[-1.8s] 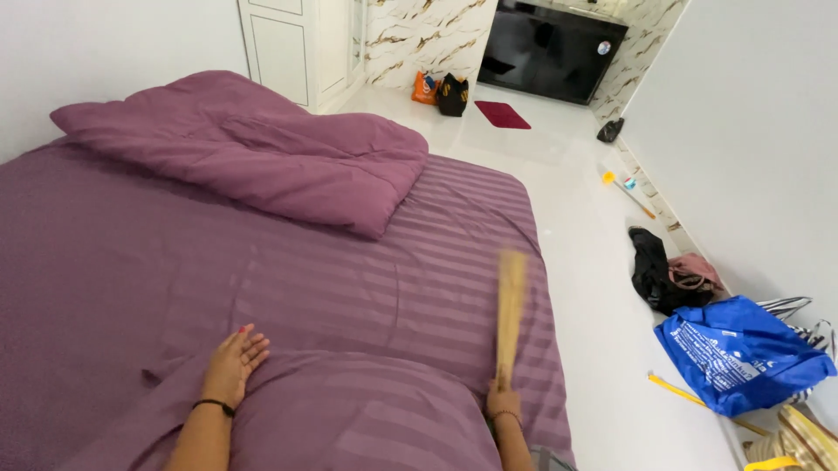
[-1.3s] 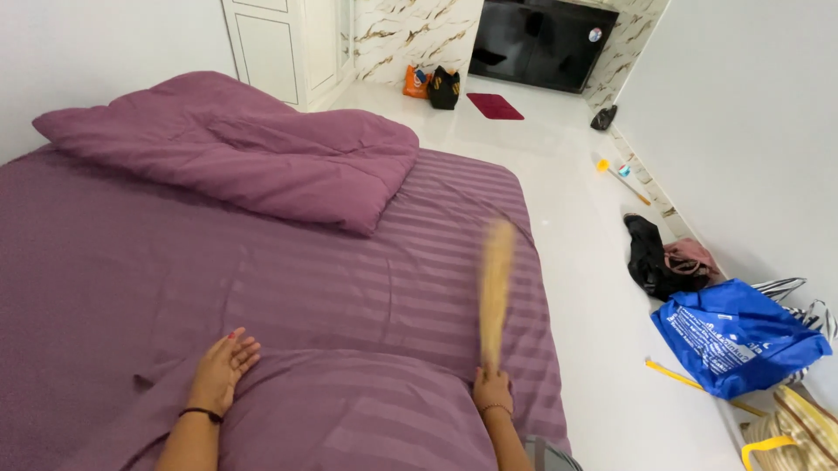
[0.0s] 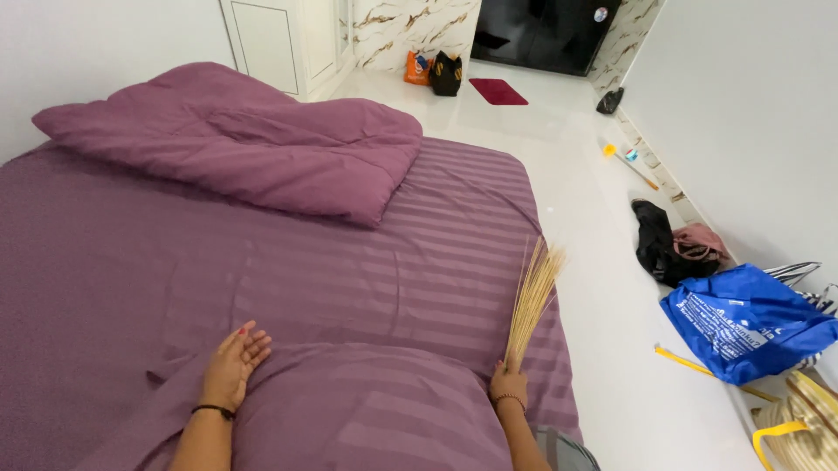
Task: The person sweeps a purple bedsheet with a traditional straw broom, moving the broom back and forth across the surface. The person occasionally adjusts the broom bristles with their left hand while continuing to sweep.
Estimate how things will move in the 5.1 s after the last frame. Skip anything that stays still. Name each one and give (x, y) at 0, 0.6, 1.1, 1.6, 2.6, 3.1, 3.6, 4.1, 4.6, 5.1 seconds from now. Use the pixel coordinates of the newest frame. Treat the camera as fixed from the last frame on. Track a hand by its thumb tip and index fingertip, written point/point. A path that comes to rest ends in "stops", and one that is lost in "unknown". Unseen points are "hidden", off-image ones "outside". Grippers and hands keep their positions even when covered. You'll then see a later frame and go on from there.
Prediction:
straw broom with green handle: (529, 311) (455, 296) (371, 337) (443, 310) (571, 322) (514, 318) (441, 353) (422, 309) (571, 299) (527, 308)
left hand: (242, 327)/(253, 320) (239, 325)/(249, 319) (240, 329)/(250, 322) (239, 327)/(250, 320) (236, 331)/(248, 322) (236, 331)/(248, 320) (236, 330)/(248, 320) (227, 338)/(240, 326) stops
right hand: (497, 361)/(507, 346) (469, 364)/(478, 346) (457, 373)/(442, 356) (503, 375)/(505, 356) (559, 367)/(570, 357) (536, 394)/(533, 367) (513, 423)/(500, 395) (494, 398)/(481, 369) (556, 348)/(573, 328) (501, 349)/(511, 331)

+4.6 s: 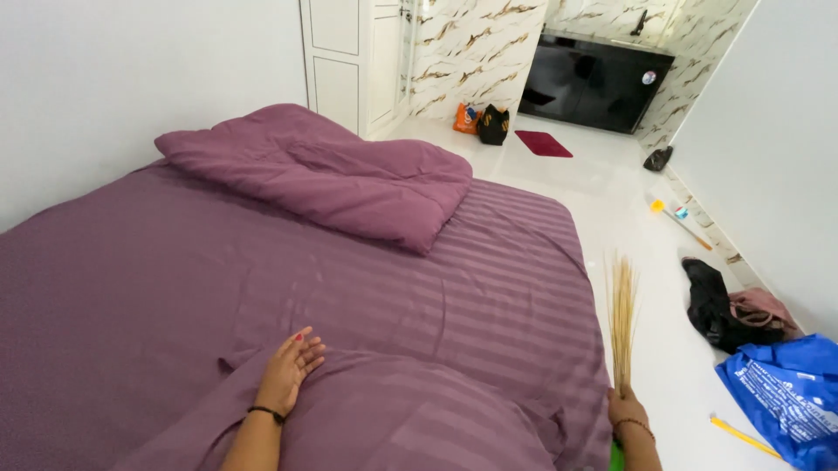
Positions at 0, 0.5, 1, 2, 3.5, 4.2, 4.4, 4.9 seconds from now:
straw broom with green handle: (622, 340) (574, 348) (570, 340) (562, 342) (494, 314) (604, 308) (622, 298) (570, 295)
left hand: (299, 338)/(308, 330) (301, 337)/(310, 331) (297, 336)/(307, 329) (295, 336)/(304, 329) (281, 341)/(293, 337) (274, 338)/(287, 330) (275, 335)/(287, 330) (309, 333)/(317, 323)
right hand: (606, 388)/(623, 371) (546, 387)/(557, 370) (542, 386)/(553, 368) (540, 388)/(551, 371) (514, 388)/(508, 380) (591, 378)/(590, 361) (609, 382)/(611, 362) (587, 389)/(584, 366)

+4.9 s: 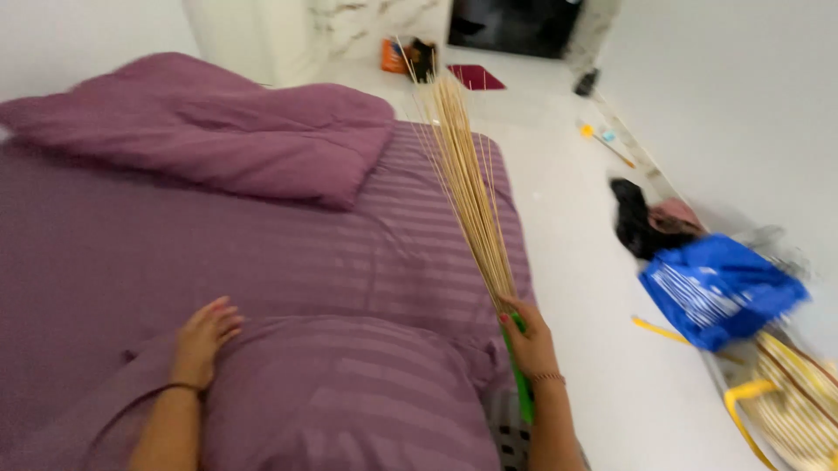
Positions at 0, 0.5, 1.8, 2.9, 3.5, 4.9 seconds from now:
straw broom with green handle: (482, 229) (296, 275) (281, 288) (276, 288) (274, 288) (269, 300)
left hand: (216, 309)/(226, 297) (271, 289)/(280, 294) (275, 298)/(276, 307) (307, 315)/(306, 318) (362, 350)/(368, 343) (363, 352)/(352, 346)
right hand: (503, 317)/(499, 296) (413, 355)/(394, 340) (396, 362)/(385, 321) (380, 376)/(381, 322) (377, 376)/(381, 316) (370, 373)/(372, 330)

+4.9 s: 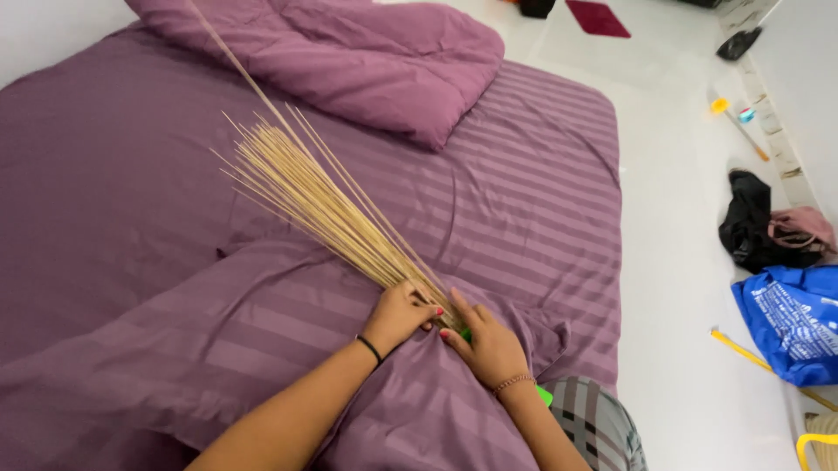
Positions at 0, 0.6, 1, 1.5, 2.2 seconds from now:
straw broom with green handle: (360, 238) (357, 242) (361, 243) (364, 237) (431, 251)
left hand: (438, 309)/(429, 301) (386, 264)/(309, 240) (385, 262)/(312, 241) (375, 261)/(312, 248) (415, 277)/(426, 256)
right hand: (444, 334)/(452, 291) (456, 341)/(446, 305) (454, 341)/(439, 312) (457, 331)/(441, 304) (571, 304)/(572, 273)

